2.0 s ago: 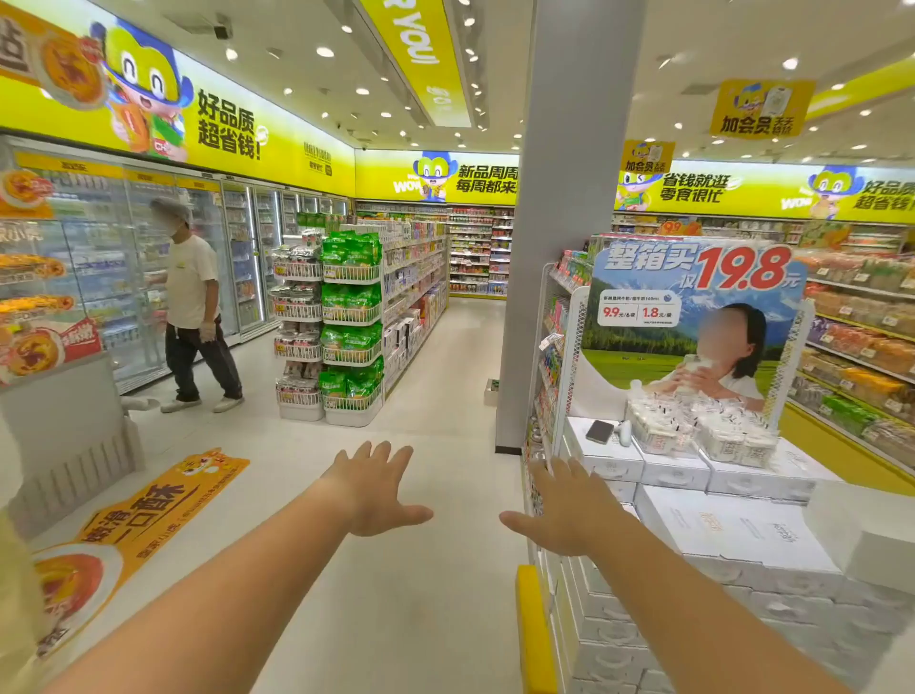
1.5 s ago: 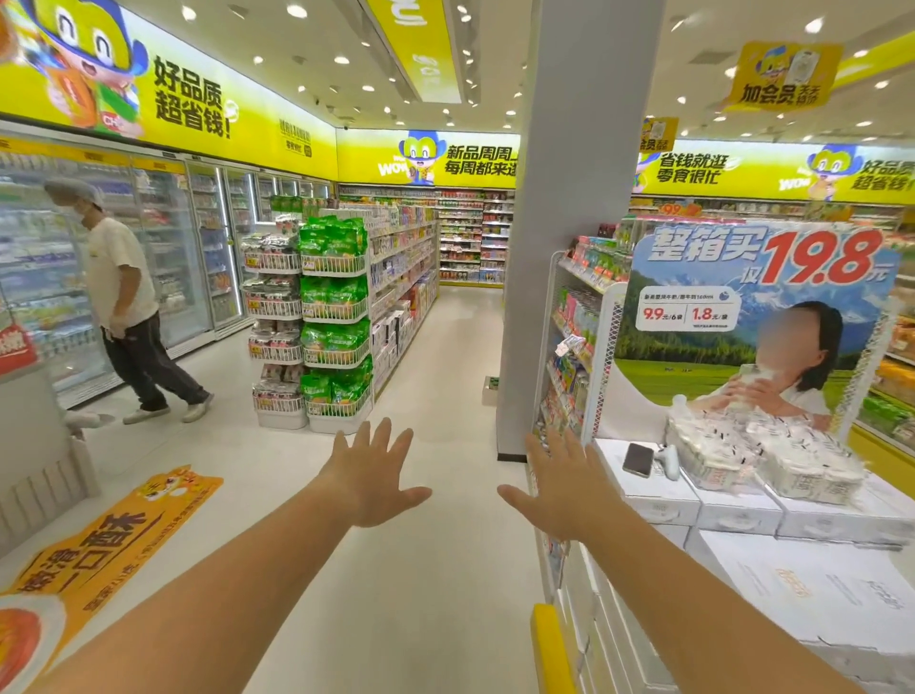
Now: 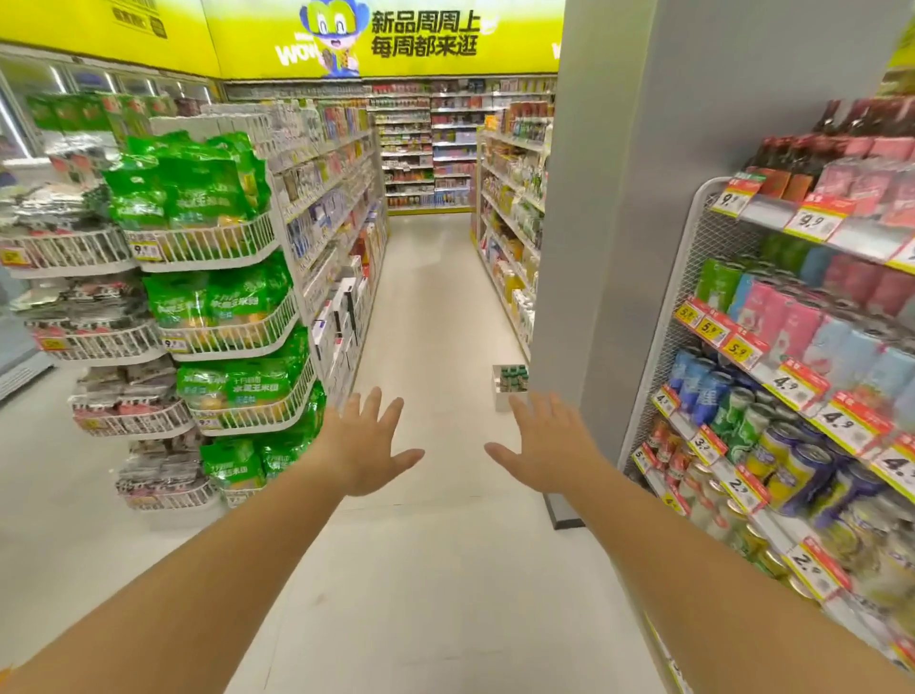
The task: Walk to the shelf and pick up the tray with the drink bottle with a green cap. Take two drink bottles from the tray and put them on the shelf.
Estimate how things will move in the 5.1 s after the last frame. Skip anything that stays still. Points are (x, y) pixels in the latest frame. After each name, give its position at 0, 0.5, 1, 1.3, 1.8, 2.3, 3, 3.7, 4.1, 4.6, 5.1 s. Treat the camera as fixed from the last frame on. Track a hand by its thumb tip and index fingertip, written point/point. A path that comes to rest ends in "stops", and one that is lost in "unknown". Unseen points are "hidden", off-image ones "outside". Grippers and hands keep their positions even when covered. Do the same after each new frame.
green-capped coffee bottle: hidden hidden hidden hidden hidden hidden (503, 371) (505, 372) (512, 348) (533, 297) (560, 258)
green-capped coffee bottle: hidden hidden hidden hidden hidden hidden (510, 373) (511, 378) (516, 357) (534, 313) (557, 270)
left hand: (421, 446)/(398, 390) (425, 306)/(410, 284) (430, 259)/(425, 245) (444, 257)/(444, 246) (484, 265)/(493, 259) (500, 297)/(516, 295) (499, 370)/(509, 370) (501, 375)/(506, 374) (509, 352)/(516, 351) (532, 302)/(536, 301) (561, 259)/(565, 262)
right hand: (490, 440)/(516, 393) (467, 301)/(484, 281) (459, 260)/(474, 249) (470, 260)/(487, 256) (500, 273)/(518, 273) (505, 302)/(520, 308) (506, 372)/(515, 374) (506, 379)/(513, 377) (510, 361)/(518, 359) (533, 320)/(539, 313) (560, 274)/(563, 269)

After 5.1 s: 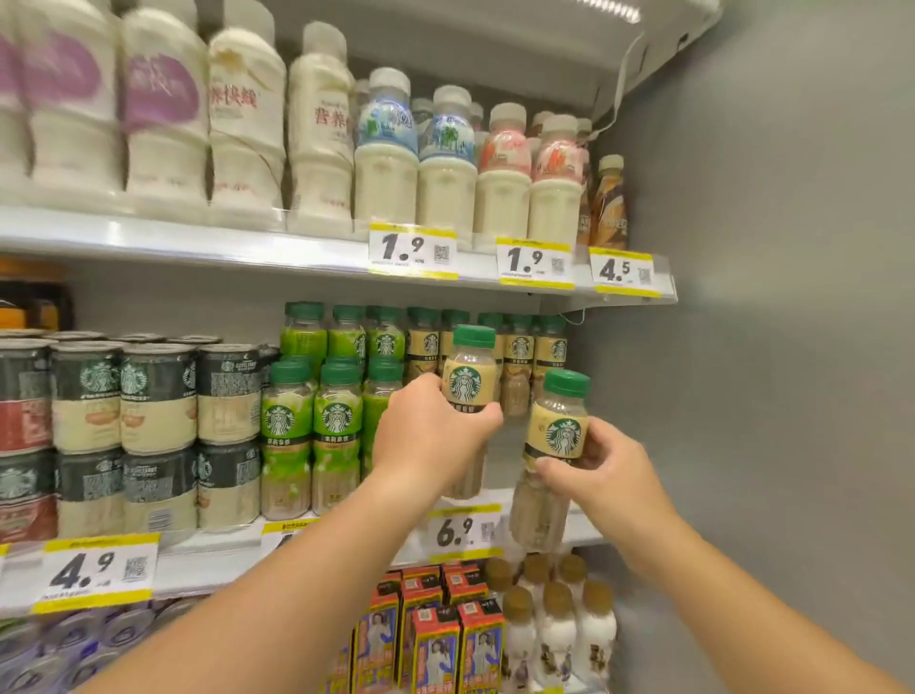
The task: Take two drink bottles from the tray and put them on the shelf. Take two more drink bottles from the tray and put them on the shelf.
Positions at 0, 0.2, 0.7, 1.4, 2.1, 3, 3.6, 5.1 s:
green-capped coffee bottle: (466, 408) (479, 393) (448, 421) (439, 419) (439, 415) stops
green-capped coffee bottle: (549, 461) (546, 404) (502, 426) (480, 421) (469, 418) (468, 406) stops
left hand: (499, 405)/(468, 418) (501, 391)/(468, 403) (466, 410)/(433, 418) (442, 455)/(419, 435) (453, 455)/(418, 434) (469, 638)/(416, 548) outside outside
right hand: (537, 472)/(543, 441) (534, 413)/(540, 386) (495, 434)/(498, 408) (476, 452)/(486, 434) (468, 447)/(478, 433) (493, 607)/(514, 529) outside outside

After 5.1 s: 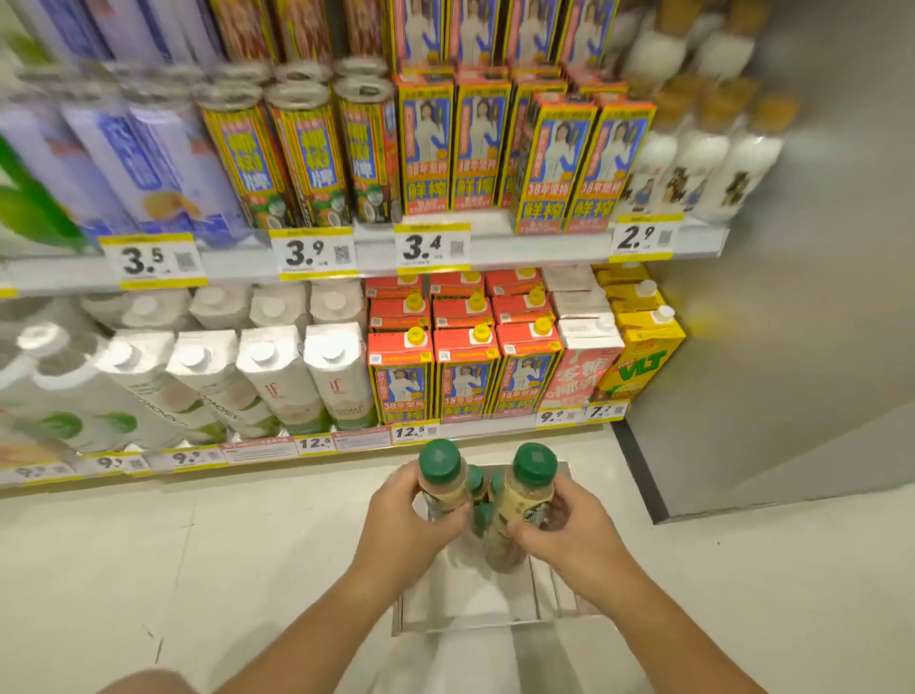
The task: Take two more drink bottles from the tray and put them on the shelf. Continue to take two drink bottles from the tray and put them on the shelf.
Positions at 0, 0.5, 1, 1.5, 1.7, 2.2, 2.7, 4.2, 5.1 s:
green-capped coffee bottle: (445, 489) (578, 17) hidden outside outside outside outside outside outside
green-capped coffee bottle: (520, 507) (720, 119) outside outside outside outside outside outside outside
left hand: (465, 512)/(456, 481) (614, 123)/(584, 80) outside outside outside outside outside outside (474, 544)/(444, 495)
right hand: (514, 533)/(514, 493) (663, 192)/(682, 160) outside outside outside outside outside outside (504, 563)/(532, 515)

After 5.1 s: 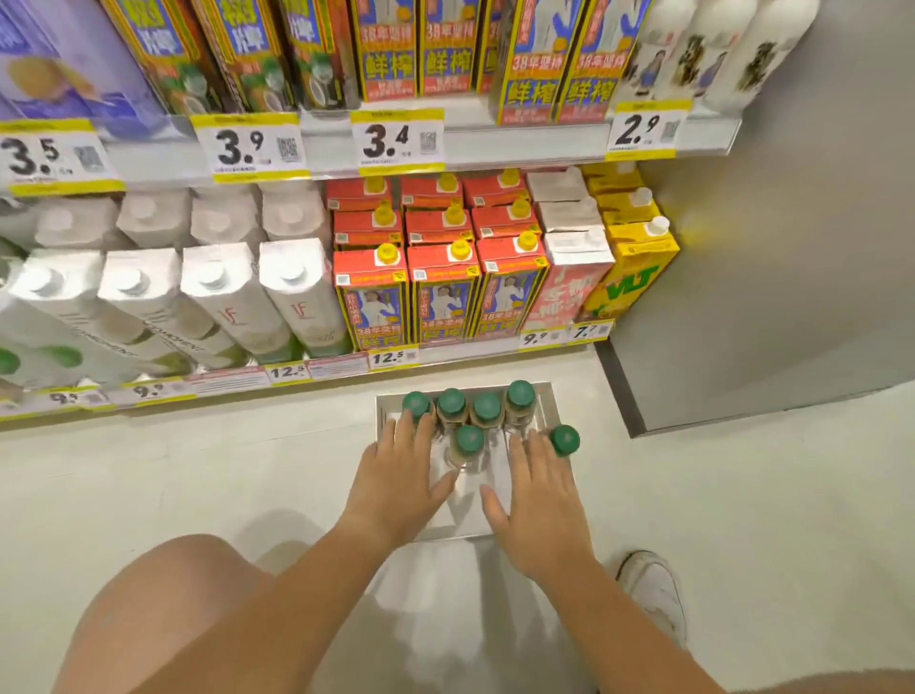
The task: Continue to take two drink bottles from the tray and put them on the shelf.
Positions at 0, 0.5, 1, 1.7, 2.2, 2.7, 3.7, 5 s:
green-capped coffee bottle: (417, 414) (420, 418) (415, 413) (449, 215) hidden hidden outside outside
green-capped coffee bottle: (466, 448) (465, 451) (460, 439) (562, 245) hidden hidden outside outside
left hand: (456, 467)/(424, 421) (443, 435)/(430, 420) (438, 429)/(423, 412) (489, 249)/(460, 224) unknown
right hand: (486, 484)/(514, 437) (444, 471)/(466, 441) (447, 460)/(455, 441) (520, 298)/(549, 265) outside unknown

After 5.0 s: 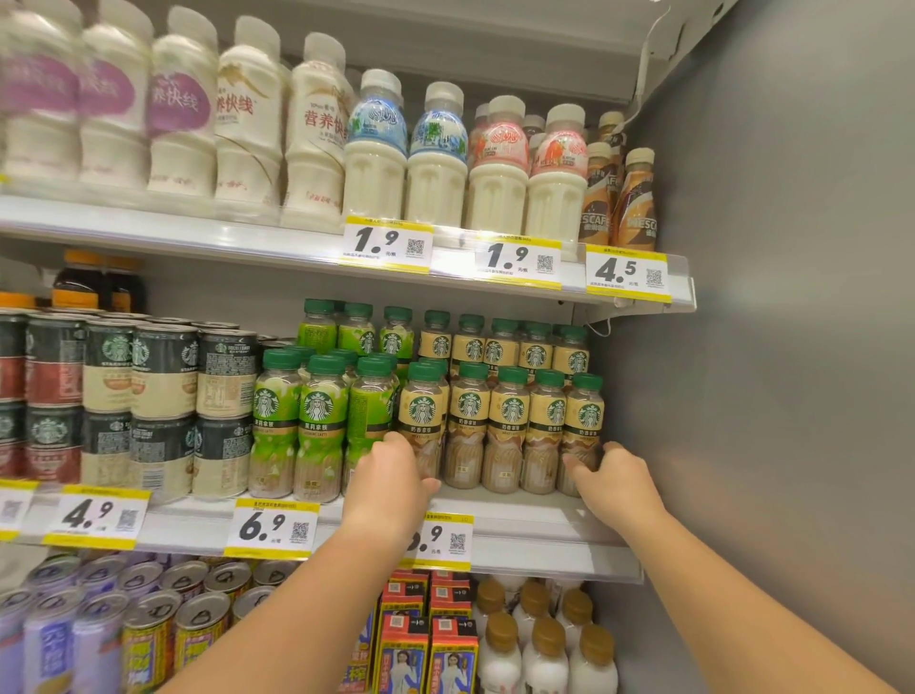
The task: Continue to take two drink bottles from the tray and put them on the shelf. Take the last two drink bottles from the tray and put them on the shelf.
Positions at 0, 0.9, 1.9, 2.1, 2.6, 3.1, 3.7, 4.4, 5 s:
green-capped coffee bottle: outside outside outside outside outside outside (336, 620) (469, 416) (467, 437)
green-capped coffee bottle: outside outside outside outside outside outside (469, 692) (552, 438) (521, 448)
left hand: (434, 475)/(399, 461) outside/(342, 622) outside outside outside outside (360, 678)/(379, 625) (477, 450)/(470, 425) (467, 468)/(452, 438)
right hand: (568, 454)/(597, 453) outside/(495, 645) outside outside outside outside outside (525, 437)/(551, 436) (504, 450)/(523, 449)

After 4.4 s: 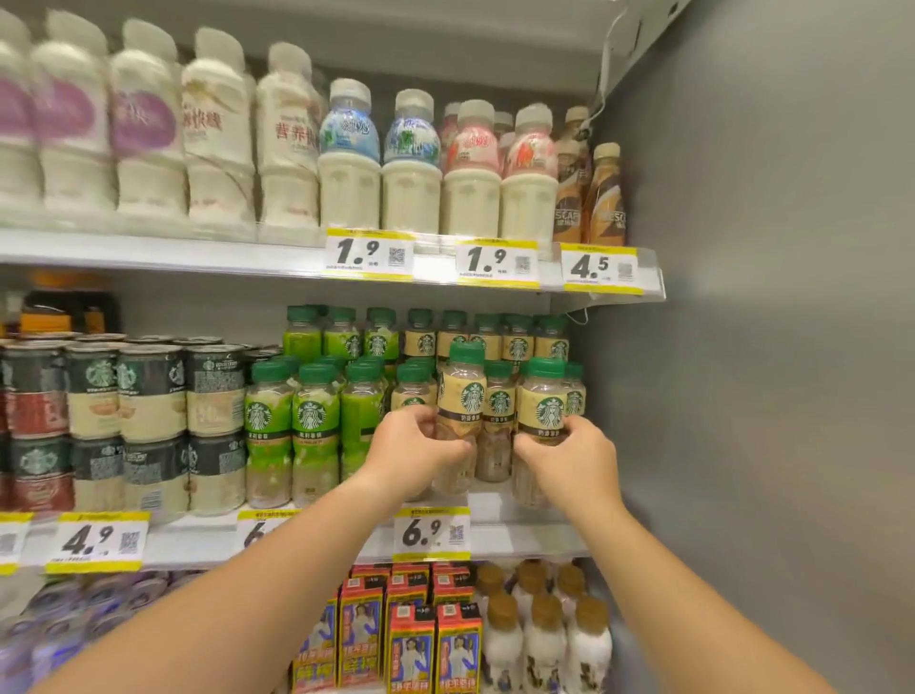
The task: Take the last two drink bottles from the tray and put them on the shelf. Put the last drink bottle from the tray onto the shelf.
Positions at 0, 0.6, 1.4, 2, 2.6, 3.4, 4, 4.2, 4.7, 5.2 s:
green-capped coffee bottle: (459, 415) (457, 432) (450, 432) (452, 428) (450, 427) (450, 429) (450, 429) (450, 429) hidden hidden
green-capped coffee bottle: (539, 429) (510, 440) (501, 435) (494, 431) (492, 432) (493, 432) (493, 432) (493, 432) hidden hidden
left hand: (469, 446)/(461, 423) (460, 463)/(443, 435) (465, 466)/(436, 473) (466, 461)/(436, 460) (464, 459)/(436, 463) (437, 477)/(407, 476) outside/(317, 629) outside outside outside
right hand: (514, 431)/(538, 427) (494, 444)/(512, 440) (496, 467)/(518, 445) (488, 463)/(505, 453) (484, 462)/(509, 440) (473, 488)/(515, 447) outside/(491, 619) outside outside outside

